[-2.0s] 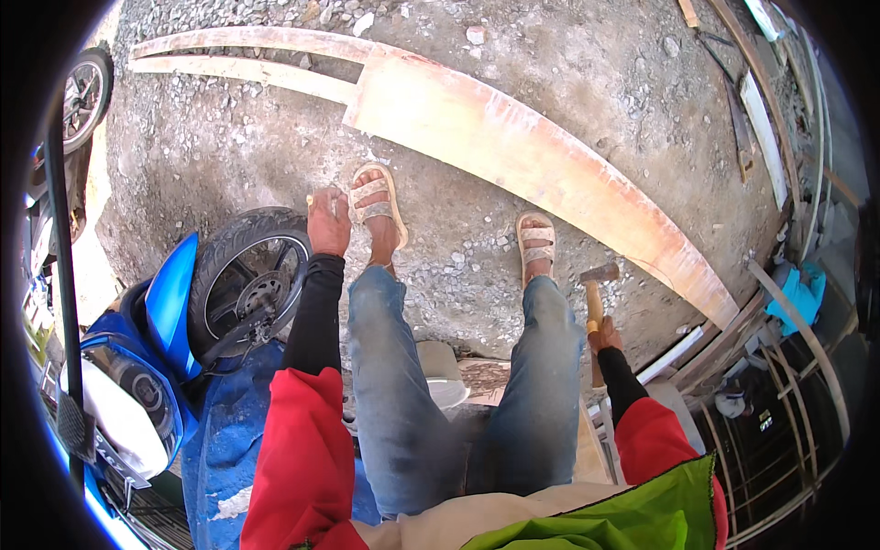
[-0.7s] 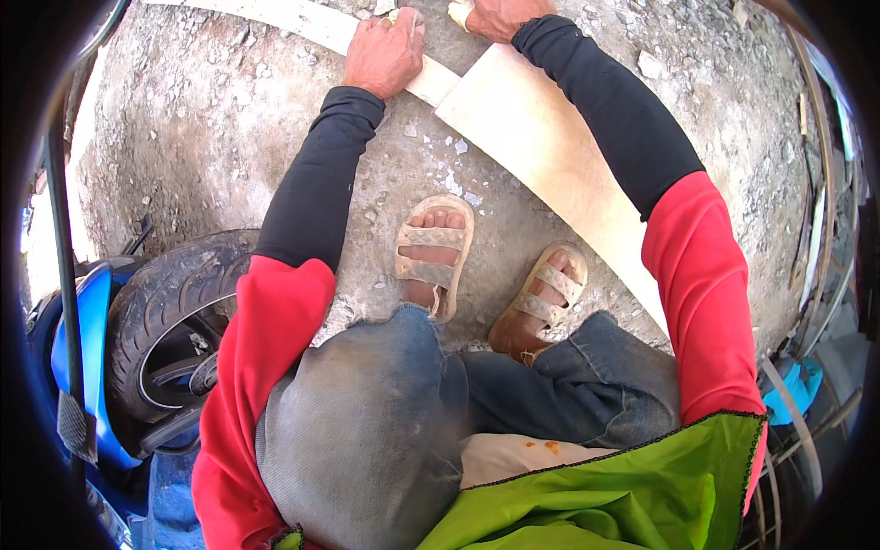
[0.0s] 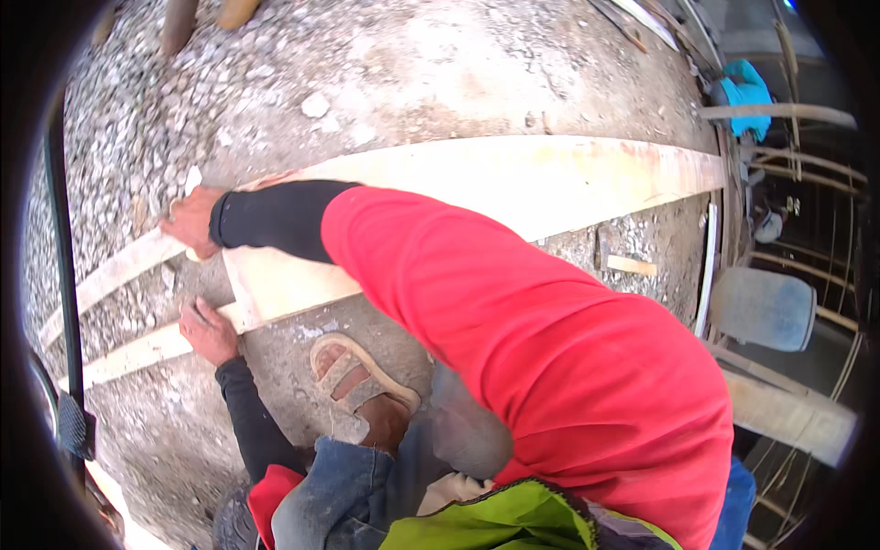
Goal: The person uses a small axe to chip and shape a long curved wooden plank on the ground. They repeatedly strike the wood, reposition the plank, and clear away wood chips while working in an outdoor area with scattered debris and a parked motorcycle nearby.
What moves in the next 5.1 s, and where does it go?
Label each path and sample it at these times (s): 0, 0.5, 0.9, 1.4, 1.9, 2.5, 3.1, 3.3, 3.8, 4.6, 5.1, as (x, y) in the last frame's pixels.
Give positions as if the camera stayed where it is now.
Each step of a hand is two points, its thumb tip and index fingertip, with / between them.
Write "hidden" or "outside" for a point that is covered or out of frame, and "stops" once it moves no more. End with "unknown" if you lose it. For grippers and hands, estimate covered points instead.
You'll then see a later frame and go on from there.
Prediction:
wide curved plywood plank: (461, 186) (479, 198) (482, 198) (471, 204) (466, 200) (474, 200) (477, 201) (483, 198) (487, 186) (498, 183) (527, 170)
pale plywood plank with narrow tapered end: (151, 349) (144, 363) (136, 357) (143, 369) (141, 373) (144, 374) (147, 378) (146, 380) (157, 385) (162, 373) (163, 374)
left hand: (200, 298)/(195, 299) (199, 311)/(188, 313) (199, 303)/(193, 308) (200, 308)/(188, 310) (202, 310)/(189, 312) (206, 312)/(190, 314) (212, 318)/(196, 320) (207, 317)/(194, 318) (222, 315)/(213, 318) (230, 312)/(224, 316) (229, 303)/(221, 309)
right hand: (200, 245)/(180, 224) (197, 259)/(178, 237) (197, 251)/(179, 230) (203, 262)/(183, 239) (201, 263)/(181, 239) (202, 257)/(186, 236) (202, 260)/(187, 240) (205, 262)/(184, 239) (210, 246)/(193, 227) (216, 252)/(194, 224) (228, 237)/(182, 209)

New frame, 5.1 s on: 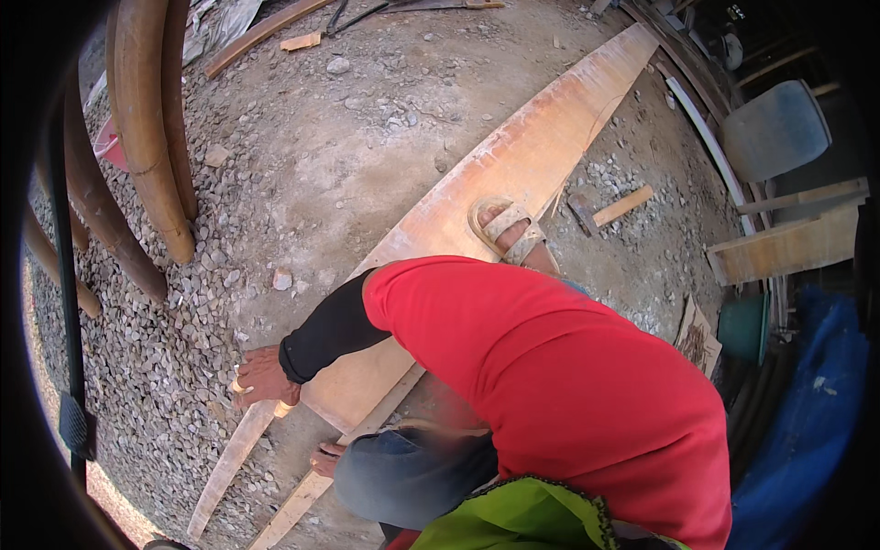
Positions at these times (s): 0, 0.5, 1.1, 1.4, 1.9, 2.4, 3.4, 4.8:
small axe with wooden handle: (613, 210) (613, 210) (613, 210) (613, 210) (613, 210) (613, 210) (613, 213) (639, 125)
wide curved plywood plank: (461, 213) (427, 257) (437, 234) (564, 105) stops
pale plywood plank with narrow tapered end: (294, 507) (293, 507) (297, 499) (302, 490) (306, 490) (309, 490) hidden hidden
left hand: (319, 437)/(316, 443) (322, 443)/(324, 448) (311, 440)/(300, 446) (312, 425)/(301, 431) unknown
right hand: (287, 398)/(245, 398) (430, 295)/(397, 277) (428, 336)/(386, 324) (410, 285)/(380, 266) (421, 177)/(403, 156) (477, 119)/(459, 100) (604, 204)/(605, 190) (635, 142)/(642, 142)

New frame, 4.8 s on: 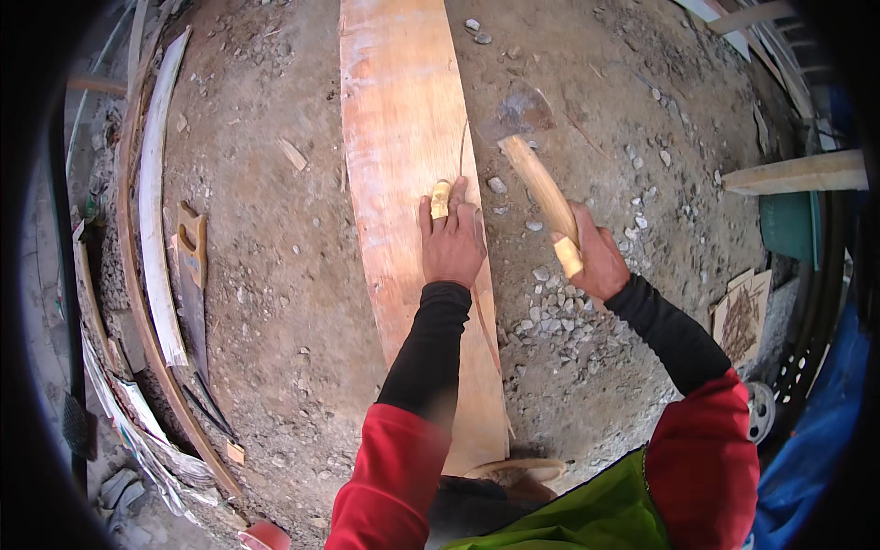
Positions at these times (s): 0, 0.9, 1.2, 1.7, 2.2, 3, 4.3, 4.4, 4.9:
small axe with wooden handle: (540, 186) (520, 75) (533, 67) (493, 88) (607, 257) (600, 267) (524, 299) (526, 299) (536, 302)
left hand: (474, 216)/(467, 212) (474, 212)/(468, 206) (472, 212)/(466, 206) (471, 210)/(465, 202) (466, 203)/(459, 191) (464, 250)/(459, 245) (475, 242)/(475, 236) (475, 243)/(476, 236) (461, 251)/(461, 231)
right hand: (555, 240)/(566, 210) (506, 117)/(530, 102) (522, 107)/(548, 88) (495, 137)/(517, 122) (613, 295)/(625, 271) (601, 297)/(615, 270) (537, 316)/(547, 295) (538, 319)/(550, 300) (540, 321)/(556, 297)

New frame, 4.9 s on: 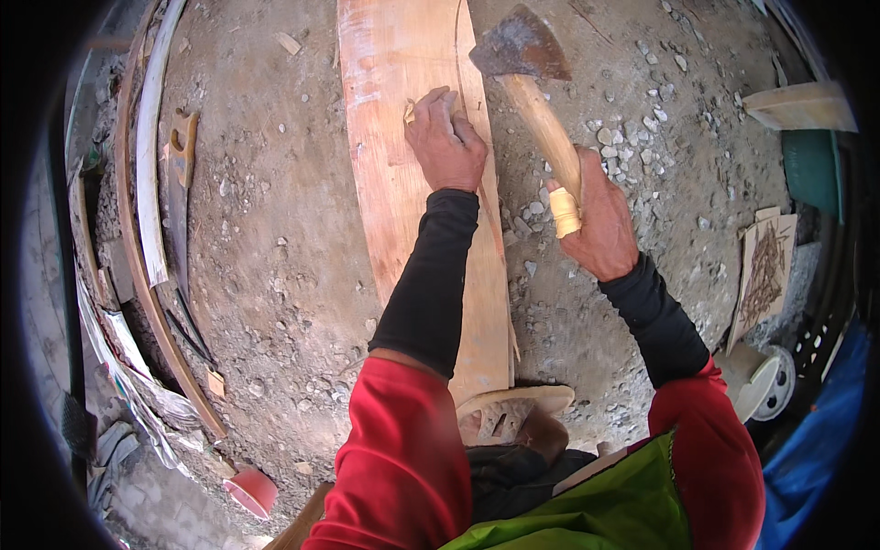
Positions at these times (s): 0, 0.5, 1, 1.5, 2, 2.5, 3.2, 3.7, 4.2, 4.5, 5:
small axe with wooden handle: (542, 121) (529, 118) (585, 105) (653, 132) (510, 157) (526, 165) (657, 275) (661, 290) (658, 261) (668, 280) (665, 317)
wide curved plywood plank: (413, 199) (413, 199) (413, 199) (413, 199) (413, 199) (413, 199) (413, 199) (413, 199) (450, 325) (450, 347) (422, 242)
left hand: (458, 120)/(457, 98) (441, 124)/(428, 89) (442, 129)/(428, 94) (445, 131)/(431, 95) (443, 128)/(423, 93) (425, 131)/(404, 89) (305, 303)/(284, 284) (384, 444)/(368, 441) (438, 422)/(409, 422) (434, 420)/(409, 425) (460, 305)/(408, 303)
right hand: (551, 185)/(569, 156) (553, 177)/(570, 145) (575, 184)/(605, 153) (570, 176)/(603, 150) (537, 190)/(553, 163) (559, 208)/(571, 182) (678, 268)/(684, 246) (672, 237)/(677, 236) (653, 212)/(660, 210) (669, 243)/(673, 221) (650, 301)/(645, 286)

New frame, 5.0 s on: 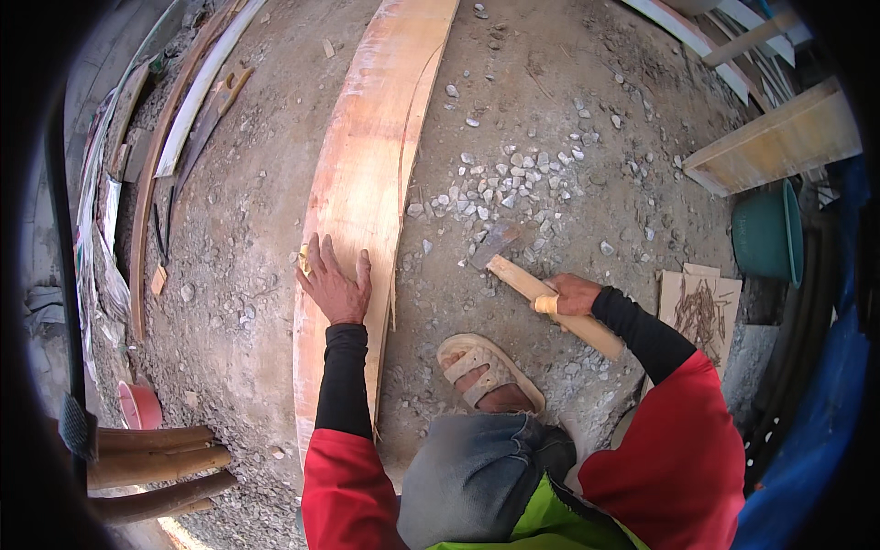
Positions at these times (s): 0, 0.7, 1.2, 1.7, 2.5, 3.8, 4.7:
small axe with wooden handle: (527, 285) (507, 276) (506, 273) (539, 264) (589, 137) stops
wide curved plywood plank: (357, 213) (358, 186) (349, 239) (367, 192) (375, 133) (412, 10) (412, 10)
left hand: (361, 253)/(324, 237) (398, 265)/(360, 218) (418, 278)/(389, 245) (409, 250)/(372, 210) (403, 226)/(361, 193) (435, 28)/(413, 22) (435, 26)/(414, 18)
right hand: (539, 310)/(541, 300) (512, 306)/(500, 273) (513, 297)/(503, 269) (547, 287)/(553, 259) (599, 159)/(600, 135) outside outside

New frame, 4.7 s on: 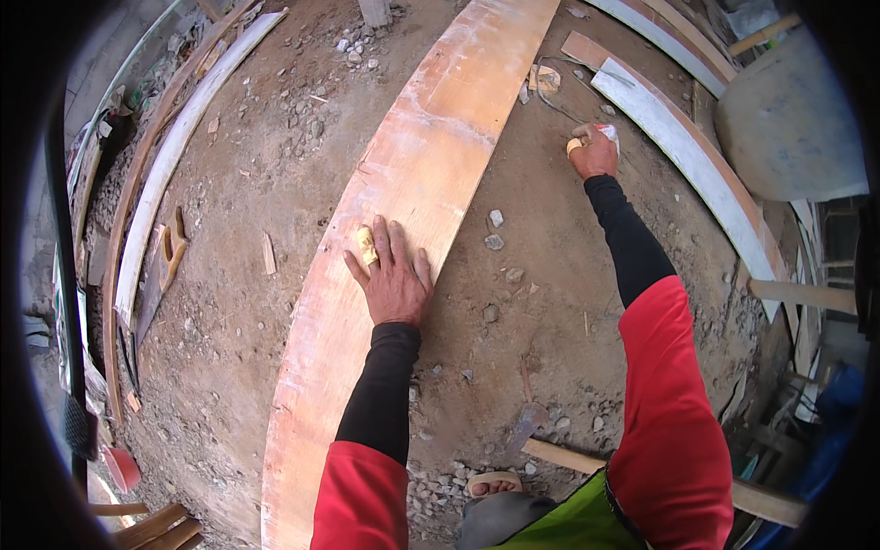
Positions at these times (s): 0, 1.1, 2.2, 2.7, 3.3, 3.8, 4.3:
small axe with wooden handle: (555, 452) (555, 452) (555, 452) hidden hidden outside outside
wide curved plywood plank: (369, 268) (369, 268) (324, 474) outside outside stops
bunch of rusty nails: (577, 126) (293, 452) (295, 451) (295, 451) (295, 451) (295, 451) hidden
left hand: (418, 254)/(391, 226) (288, 525)/(276, 512) (284, 438)/(279, 430) outside (309, 538)/(304, 533) (325, 504)/(321, 498) (328, 504)/(316, 498)
right hand: (575, 143)/(576, 134) (304, 439)/(284, 433) (429, 515)/(424, 504) (549, 389)/(547, 366) outside outside outside

